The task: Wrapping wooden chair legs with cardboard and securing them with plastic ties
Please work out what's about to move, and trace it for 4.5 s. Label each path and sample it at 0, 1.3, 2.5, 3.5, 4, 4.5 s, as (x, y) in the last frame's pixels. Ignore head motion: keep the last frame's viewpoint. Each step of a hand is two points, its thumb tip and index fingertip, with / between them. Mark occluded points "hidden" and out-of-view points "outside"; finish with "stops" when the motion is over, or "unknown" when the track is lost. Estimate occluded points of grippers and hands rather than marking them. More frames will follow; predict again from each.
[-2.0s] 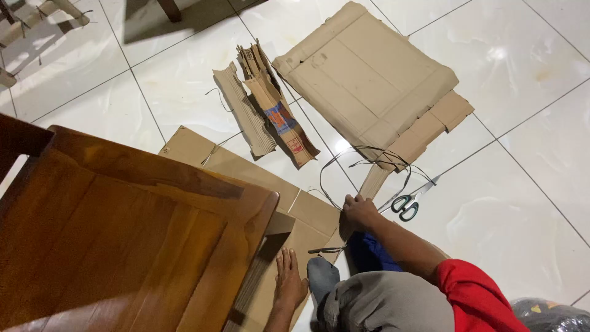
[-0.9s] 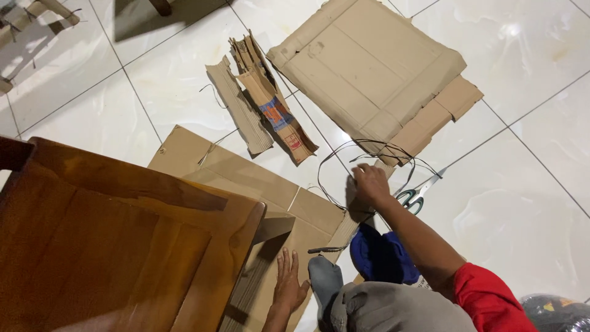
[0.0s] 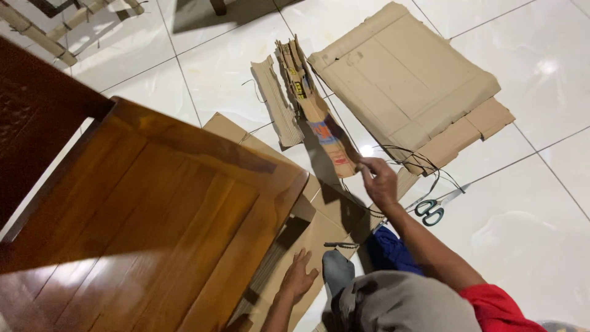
wooden chair: (147, 231) (147, 231) (147, 231) (171, 214) (150, 195) (125, 176)
curved cardboard strip with blue and red print: (327, 136) (283, 328) outside outside (215, 305) (214, 264)
left hand: (315, 272)/(309, 253) outside/(278, 305) outside outside/(214, 315) (228, 293)/(234, 280) (235, 257)/(220, 254)
right hand: (362, 165)/(361, 163) (304, 310)/(287, 277) outside outside/(235, 307) (183, 323)/(201, 273) (150, 264)/(178, 214)

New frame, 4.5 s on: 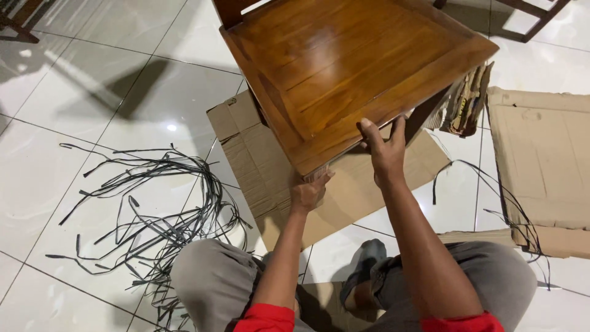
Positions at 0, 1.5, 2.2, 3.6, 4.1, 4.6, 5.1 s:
curved cardboard strip with blue and red print: (315, 176) (336, 188) (335, 188) (338, 198) (339, 198) (340, 210) (340, 210)
left hand: (327, 185)/(327, 173) (363, 185)/(345, 169) (349, 187)/(325, 173) (347, 209)/(325, 202) (350, 212)/(323, 210) (358, 238)/(351, 225) (393, 252)/(385, 236)
right hand: (361, 122)/(389, 108) (394, 146)/(390, 140) (344, 211)/(341, 214) (352, 215)/(350, 194) (353, 212)/(354, 198) (372, 224)/(373, 214) (418, 236)/(418, 232)

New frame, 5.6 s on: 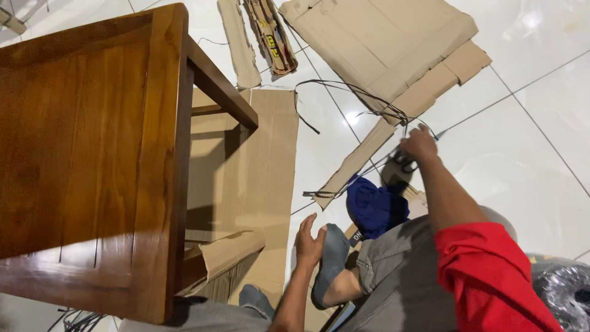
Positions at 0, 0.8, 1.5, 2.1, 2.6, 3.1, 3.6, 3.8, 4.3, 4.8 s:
curved cardboard strip with blue and red print: (230, 252) (230, 252) (230, 252) (227, 247) (211, 259) (212, 254) (214, 243) (213, 241) (211, 246) (207, 258)
black plastic tie: hidden (400, 117) (260, 143) (244, 223) (246, 255) (251, 257) (233, 230) (243, 211) (201, 240) (209, 250)
left hand: (325, 228)/(317, 214) (305, 227)/(300, 218) (264, 247)/(261, 238) (231, 259)/(187, 272) (198, 268)/(169, 266) (213, 253)/(180, 259) (222, 224)/(194, 229) (221, 237)/(194, 235) (212, 233)/(185, 236) (228, 245)/(195, 229)
right hand: (402, 140)/(411, 135) (405, 136)/(409, 133) (265, 151)/(268, 141) (232, 235)/(220, 223) (211, 263)/(207, 248) (210, 263)/(213, 250) (219, 245)/(213, 233) (218, 198)/(213, 188) (195, 245)/(195, 245) (181, 270)/(174, 258)

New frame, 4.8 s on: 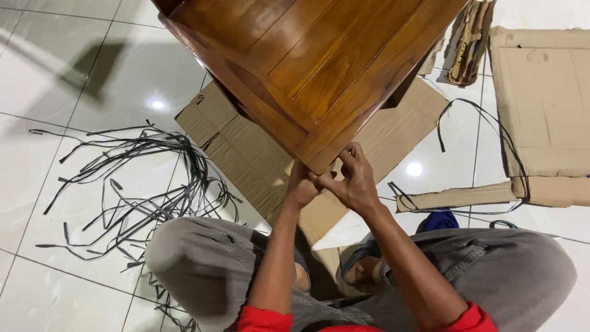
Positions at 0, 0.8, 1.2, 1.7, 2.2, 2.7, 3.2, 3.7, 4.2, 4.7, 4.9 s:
black plastic tie: (330, 173) (313, 175) (302, 170) (308, 171) (310, 170) (326, 168) (334, 170) (332, 167) (329, 168) (328, 175) (324, 181)
left hand: (329, 183)/(316, 151) (298, 137)/(305, 133) (288, 160)/(293, 161) (313, 172)/(312, 168) (312, 174)/(312, 171) (324, 174)/(321, 173) stops
right hand: (323, 170)/(326, 157) (323, 171)/(332, 158) (326, 170)/(333, 156) (326, 170)/(337, 156) (317, 171)/(339, 163) (333, 165)/(333, 155) (345, 166)/(342, 163) (339, 171)/(340, 162) (336, 166)/(336, 162) (337, 180)/(332, 181) (327, 188)/(323, 189)

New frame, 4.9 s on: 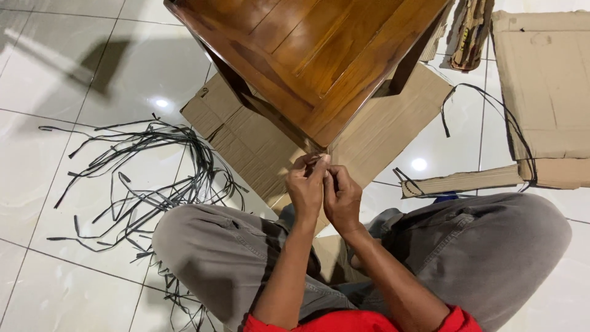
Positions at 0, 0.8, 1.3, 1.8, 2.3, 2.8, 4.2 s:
right hand: (327, 172)/(323, 173) (325, 166)/(331, 157) (329, 165)/(330, 167) (337, 163)/(339, 160) (335, 165)/(325, 157) (329, 159)/(328, 159) (330, 157)/(329, 156)

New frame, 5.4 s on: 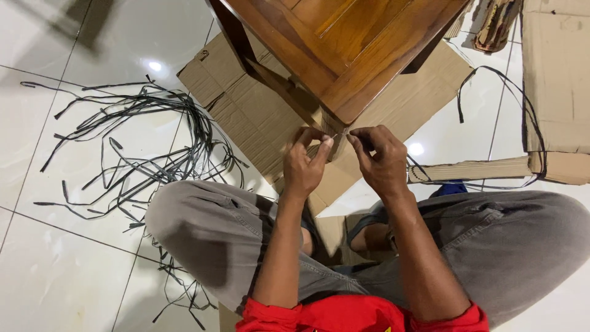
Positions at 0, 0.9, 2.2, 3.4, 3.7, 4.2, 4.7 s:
right hand: (351, 136)/(354, 136) (354, 133)/(359, 139) (349, 138)/(347, 136) (342, 138)/(340, 138) stops

